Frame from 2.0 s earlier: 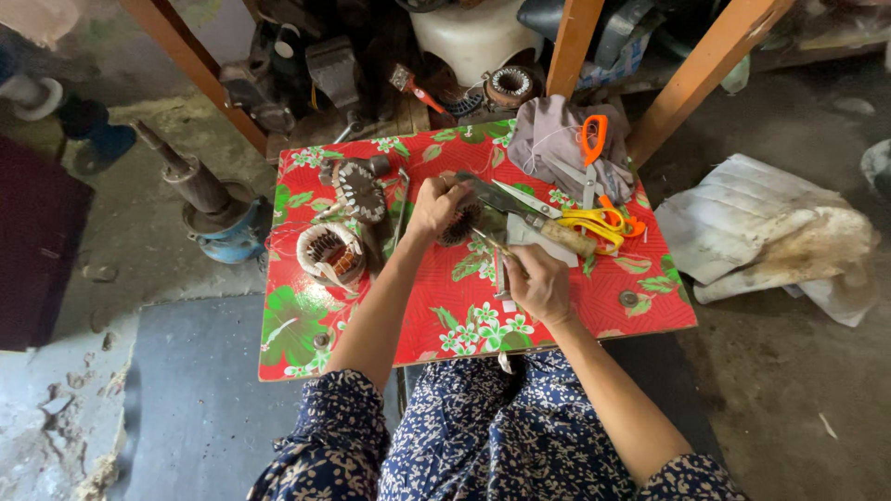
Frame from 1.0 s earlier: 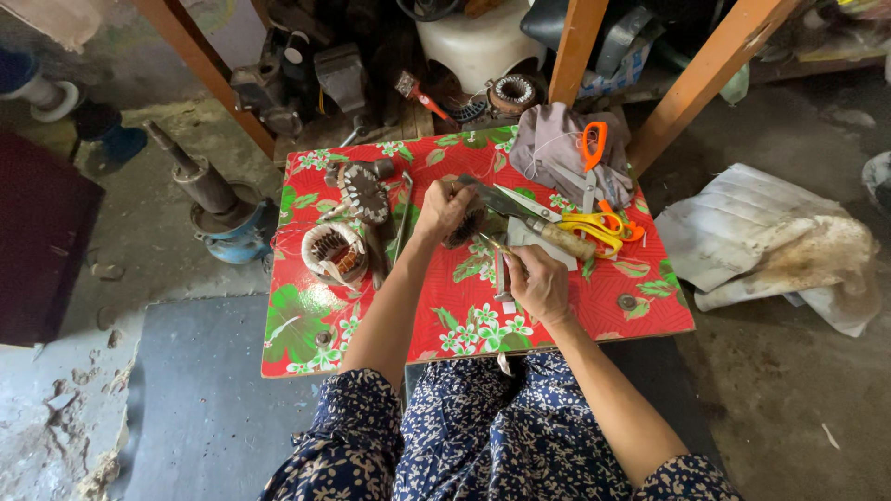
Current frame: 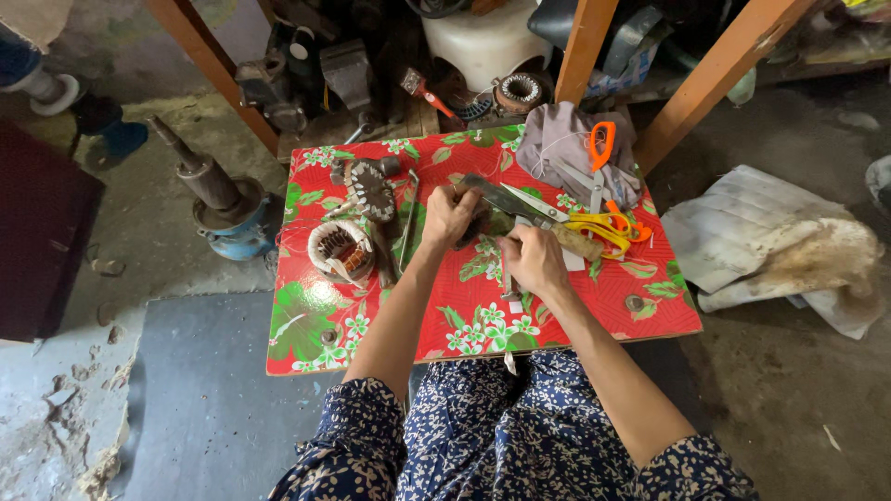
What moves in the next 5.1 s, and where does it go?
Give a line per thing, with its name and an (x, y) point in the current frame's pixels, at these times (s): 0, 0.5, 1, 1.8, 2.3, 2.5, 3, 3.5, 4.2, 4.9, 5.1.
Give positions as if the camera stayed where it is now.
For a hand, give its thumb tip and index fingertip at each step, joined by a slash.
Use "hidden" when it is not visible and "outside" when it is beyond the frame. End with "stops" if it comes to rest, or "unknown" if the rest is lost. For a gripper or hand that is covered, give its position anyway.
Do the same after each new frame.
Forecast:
slim metal scraping tool: (498, 241) (481, 234) (489, 239) (500, 248) (503, 252) (504, 251) (505, 252) (506, 251) (505, 254) (507, 251) (514, 244)
right hand: (502, 240)/(509, 244) (486, 246)/(490, 245) (486, 257)/(488, 249) (506, 258)/(509, 243) (507, 260)/(508, 250) (508, 258)/(507, 249) (509, 257)/(508, 249) (510, 255)/(510, 245) (507, 259)/(509, 254) (508, 258)/(516, 260) (524, 258)/(525, 259)

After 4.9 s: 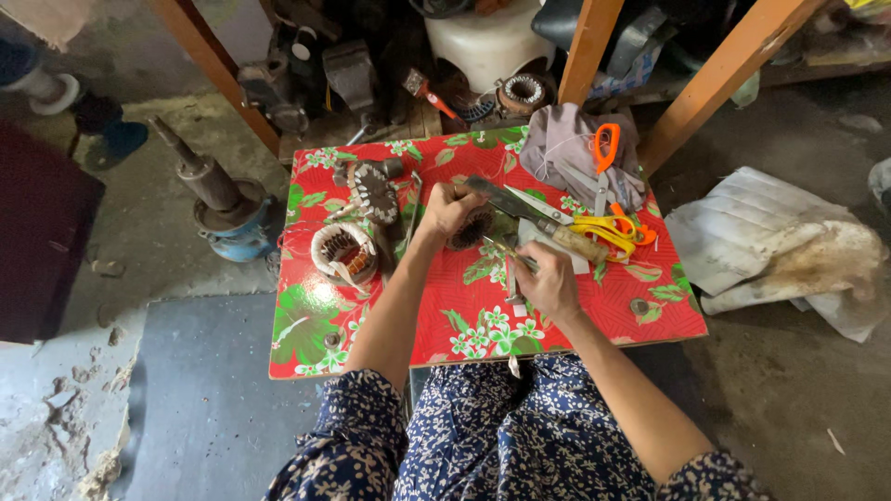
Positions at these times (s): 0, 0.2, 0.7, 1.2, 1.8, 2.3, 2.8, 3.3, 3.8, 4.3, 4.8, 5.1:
left hand: (484, 196)/(480, 206) (482, 194)/(480, 194) (466, 177)/(461, 202) (473, 252)/(445, 209) (465, 248)/(439, 225) (464, 248)/(440, 224) (468, 246)/(446, 227) (476, 247)/(448, 221) (478, 244)/(455, 223) (473, 245)/(452, 231) (474, 246)/(459, 230) (481, 239)/(450, 219)

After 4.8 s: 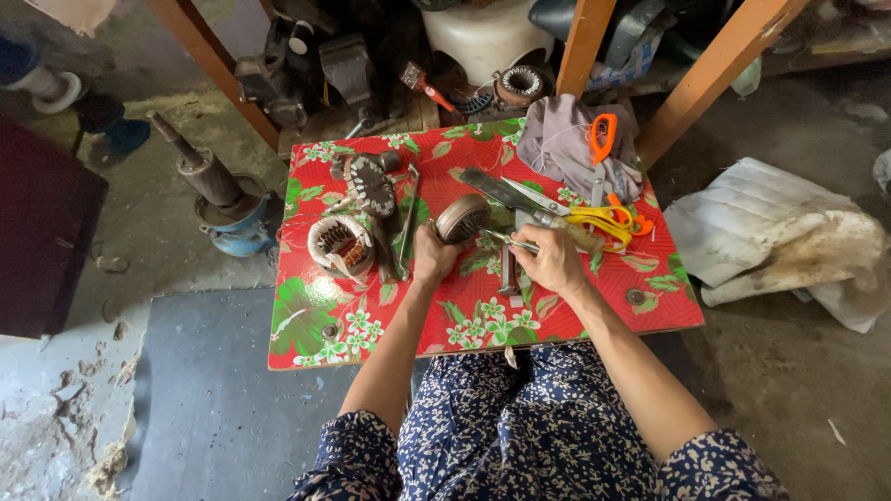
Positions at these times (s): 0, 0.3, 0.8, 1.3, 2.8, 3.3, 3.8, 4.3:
slim metal scraping tool: (511, 241) (508, 249) (511, 251) (508, 252) (492, 238) (498, 235) stops
right hand: (511, 247)/(517, 242) (509, 255)/(517, 249) (509, 256)/(511, 247) (507, 254)/(509, 246) (489, 247)/(499, 248) (500, 238)/(506, 243) (511, 225)/(514, 221) (506, 230)/(513, 231)

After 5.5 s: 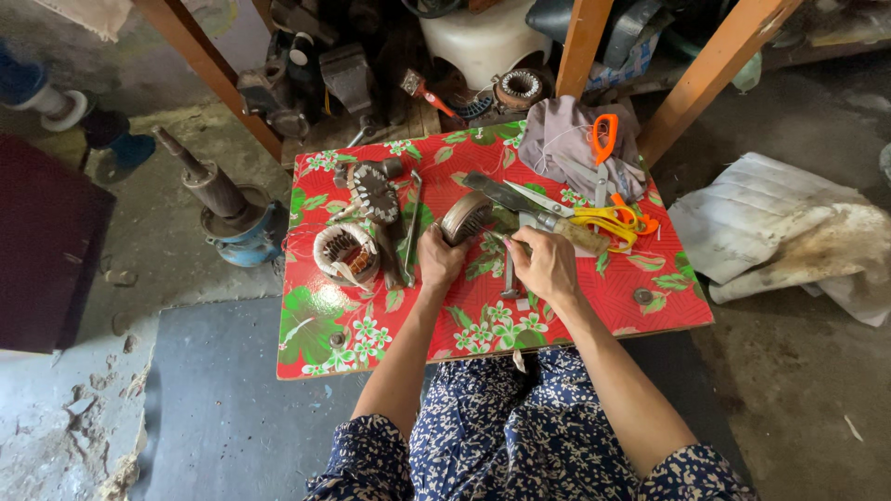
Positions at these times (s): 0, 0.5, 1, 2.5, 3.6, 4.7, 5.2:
slim metal scraping tool: (505, 239) (508, 243) (498, 236) (522, 215) (508, 226) (489, 238) (484, 236)
left hand: (470, 239)/(455, 222) (467, 239)/(457, 225) (469, 242)/(454, 231) (463, 236)/(442, 207) (463, 250)/(420, 213) (450, 241)/(433, 221) (460, 238)/(439, 221)
right hand: (509, 240)/(514, 240) (514, 247)/(519, 243) (497, 236)/(506, 238) (530, 231)/(532, 230) (518, 240)/(523, 238) (490, 244)/(494, 234) (483, 243)/(490, 237)

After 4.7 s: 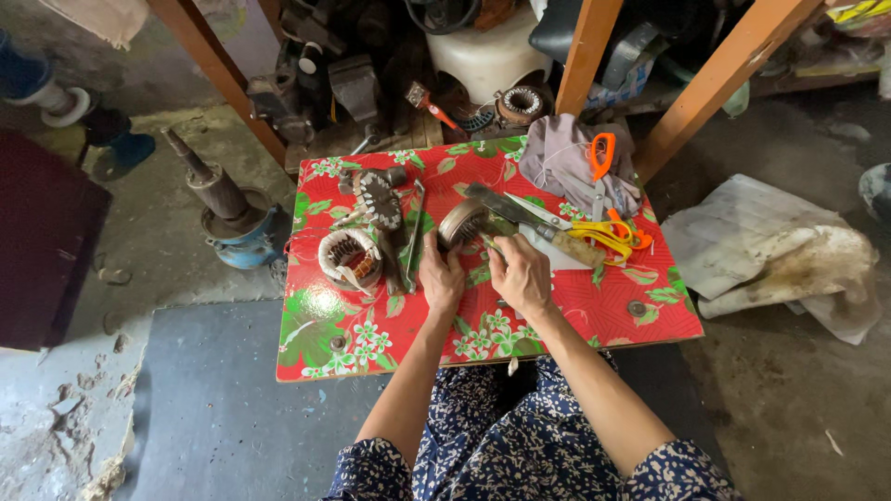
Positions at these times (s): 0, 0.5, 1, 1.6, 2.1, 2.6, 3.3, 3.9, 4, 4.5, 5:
slim metal scraping tool: (491, 245) (487, 243) (487, 243) (491, 263) (528, 261) (523, 254) (511, 255) stops
left hand: (452, 248)/(436, 228) (462, 245)/(442, 227) (460, 251)/(444, 239) (473, 226)/(463, 198) (472, 231)/(490, 221) (481, 242)/(447, 215) (471, 242)/(446, 219) (471, 243)/(450, 214) stops
right hand: (492, 251)/(497, 241) (486, 250)/(492, 244) (486, 248)/(492, 243) (487, 266)/(495, 262) (539, 266)/(536, 261) (529, 259)/(533, 255) (513, 263)/(518, 253) stops

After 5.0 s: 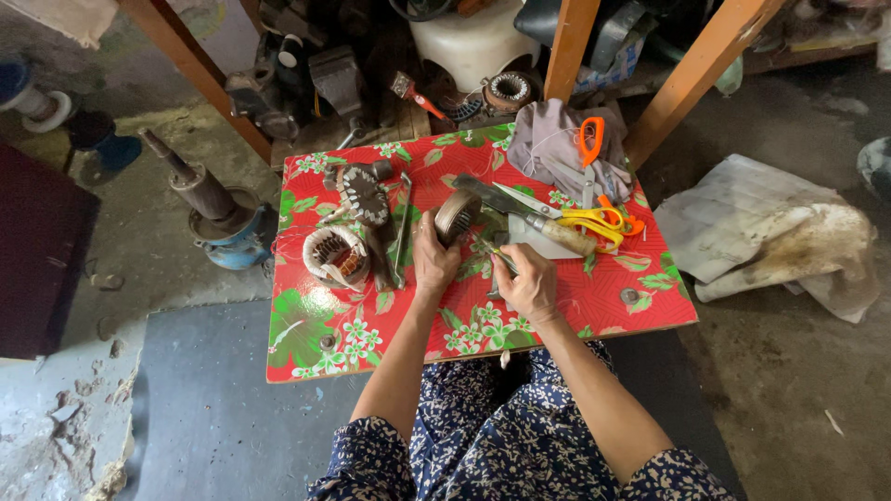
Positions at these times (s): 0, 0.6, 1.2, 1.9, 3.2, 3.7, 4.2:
slim metal scraping tool: (498, 253) (494, 246) (490, 232) (504, 240) (494, 240) (489, 222) (485, 223)
right hand: (495, 255)/(502, 250) (488, 249)/(497, 245) (484, 230)/(497, 233) (499, 241)/(511, 240) (487, 241)/(501, 238) (485, 226)/(498, 221) (479, 228)/(491, 221)

